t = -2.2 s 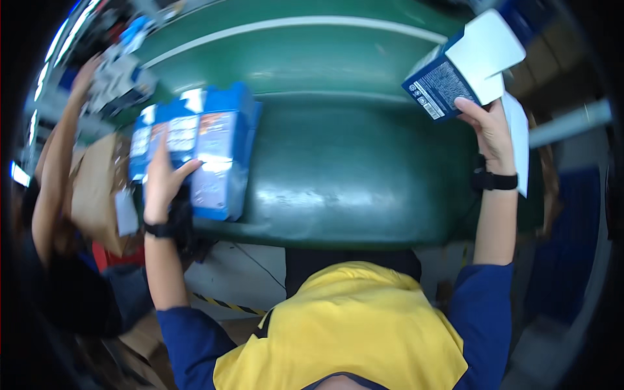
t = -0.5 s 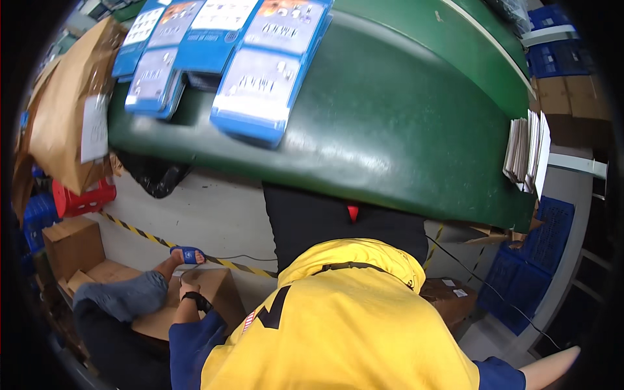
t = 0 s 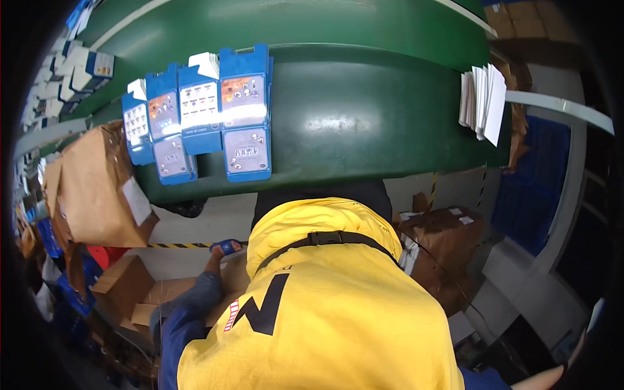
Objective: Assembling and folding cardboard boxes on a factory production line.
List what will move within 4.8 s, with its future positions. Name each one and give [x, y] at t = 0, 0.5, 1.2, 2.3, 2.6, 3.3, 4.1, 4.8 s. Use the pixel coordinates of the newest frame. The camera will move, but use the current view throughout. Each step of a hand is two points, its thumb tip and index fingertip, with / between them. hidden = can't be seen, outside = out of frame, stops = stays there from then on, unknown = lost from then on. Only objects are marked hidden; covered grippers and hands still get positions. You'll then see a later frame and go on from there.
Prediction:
blue and white carton: hidden [558, 313] [466, 122] outside stops
blue and white carton: [229, 109] [229, 109] [229, 109] [222, 114] [337, 118] [423, 107] [423, 129] [398, 128]
left hand: [223, 237]/[235, 239] [210, 255]/[214, 252] [271, 234]/[263, 229] [211, 96]/[156, 72] [342, 97]/[275, 77] [408, 160]/[398, 96] [397, 139]/[419, 137] [401, 137]/[438, 145]

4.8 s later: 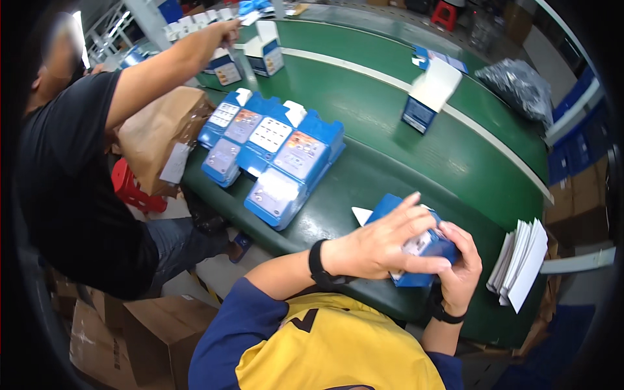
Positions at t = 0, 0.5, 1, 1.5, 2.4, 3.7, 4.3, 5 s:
blue and white carton: [409, 242] [412, 246] [437, 251] [459, 144] [449, 124] stops
blue and white carton: [286, 158] [286, 158] [286, 158] [286, 158] [364, 206] [443, 257] [444, 259] [449, 269]
left hand: [410, 259]/[443, 270] [401, 255]/[433, 243] [416, 271]/[420, 203] [326, 187]/[346, 137] [374, 214]/[336, 152] [410, 268]/[433, 258] [412, 267]/[432, 264] [424, 277]/[456, 250]
right hand: [427, 261]/[445, 230] [415, 246]/[433, 219] [478, 280]/[473, 206] [453, 170]/[491, 136] [376, 252]/[375, 227] [434, 269]/[467, 224] [435, 282]/[459, 258] [452, 269]/[453, 241]

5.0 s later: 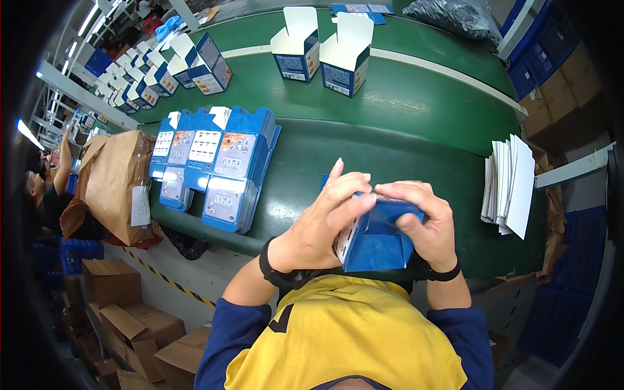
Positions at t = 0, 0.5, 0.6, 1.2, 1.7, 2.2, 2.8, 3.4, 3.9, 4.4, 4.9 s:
blue and white carton: [375, 226] [391, 202] [378, 192] [364, 60] stops
blue and white carton: [224, 159] [224, 159] [224, 159] [235, 161] [311, 175] [406, 202] [396, 205] [393, 215] [384, 216] [394, 218] [412, 209]
left hand: [366, 239]/[379, 200] [378, 230]/[380, 198] [369, 224]/[380, 233] [230, 168]/[199, 120] [287, 172]/[243, 135] [387, 290]/[396, 178] [372, 227]/[388, 194] [371, 232]/[388, 223] [373, 232]/[398, 225] [386, 236]/[401, 206] [396, 245]/[405, 201]
right hand: [392, 223]/[388, 189] [453, 185]/[423, 133] [428, 181]/[394, 144] [386, 96]/[422, 67] [331, 211]/[326, 187] [379, 239]/[441, 143] [401, 212]/[432, 152] [401, 239]/[410, 202] [389, 225]/[392, 184] [422, 226]/[416, 171] [468, 173]/[431, 139]

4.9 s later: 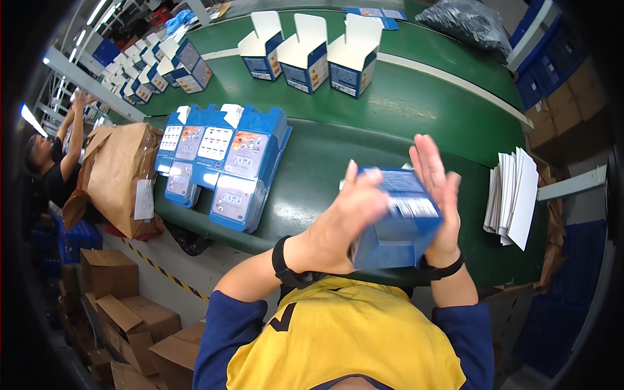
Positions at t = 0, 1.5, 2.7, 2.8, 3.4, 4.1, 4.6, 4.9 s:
blue and white carton: [395, 216] [381, 73] stops
blue and white carton: [232, 157] [399, 205] [417, 222] [416, 223] [413, 226] [442, 208] [418, 84] [422, 85]
left hand: [379, 250]/[386, 208] [382, 217]/[372, 156] [390, 236]/[408, 229] [391, 236]/[408, 228] [401, 246]/[413, 220] [398, 242]/[414, 220] [266, 170]/[238, 128] [258, 164]/[229, 122]
right hand: [461, 182]/[424, 146] [385, 246]/[417, 176] [425, 238]/[434, 193] [421, 239]/[431, 200] [403, 226]/[410, 188] [468, 182]/[421, 165] [409, 104]/[436, 73] [398, 127]/[424, 94]

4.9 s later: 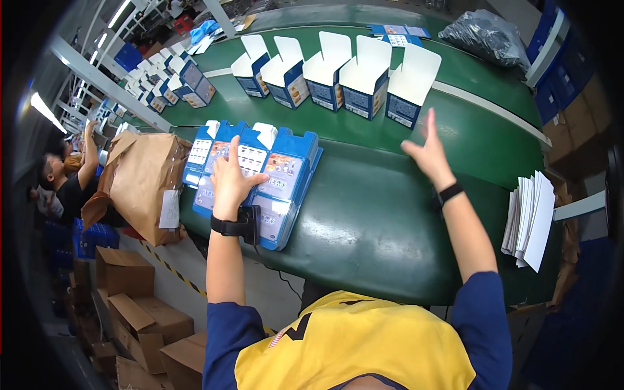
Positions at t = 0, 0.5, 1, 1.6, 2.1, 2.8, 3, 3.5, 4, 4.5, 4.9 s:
blue and white carton: [268, 175] [326, 194] [463, 230] [491, 245] [479, 252] [491, 262] [522, 267] [506, 237] [436, 98] [429, 99] [429, 99]
blue and white carton: hidden hidden [380, 210] [380, 210] [380, 210] [380, 210] [380, 210] [380, 210] [370, 214] [396, 214] [403, 229]
left hand: [262, 180]/[234, 138] [299, 181]/[264, 153] [414, 242]/[410, 192] [412, 242]/[433, 214] [418, 258]/[435, 248] [429, 267]/[453, 241] [433, 260]/[455, 220] [435, 249]/[453, 248] [361, 219]/[353, 167] [380, 202]/[363, 167] [403, 208]/[382, 165]
right hand: [404, 144]/[433, 108] [346, 206]/[349, 179] [406, 277]/[469, 196] [440, 259]/[468, 206] [444, 251]/[466, 215] [442, 249]/[451, 214] [482, 231]/[461, 207] [507, 232]/[472, 191] [432, 120]/[451, 86] [436, 205]/[446, 189] [425, 257]/[422, 236]

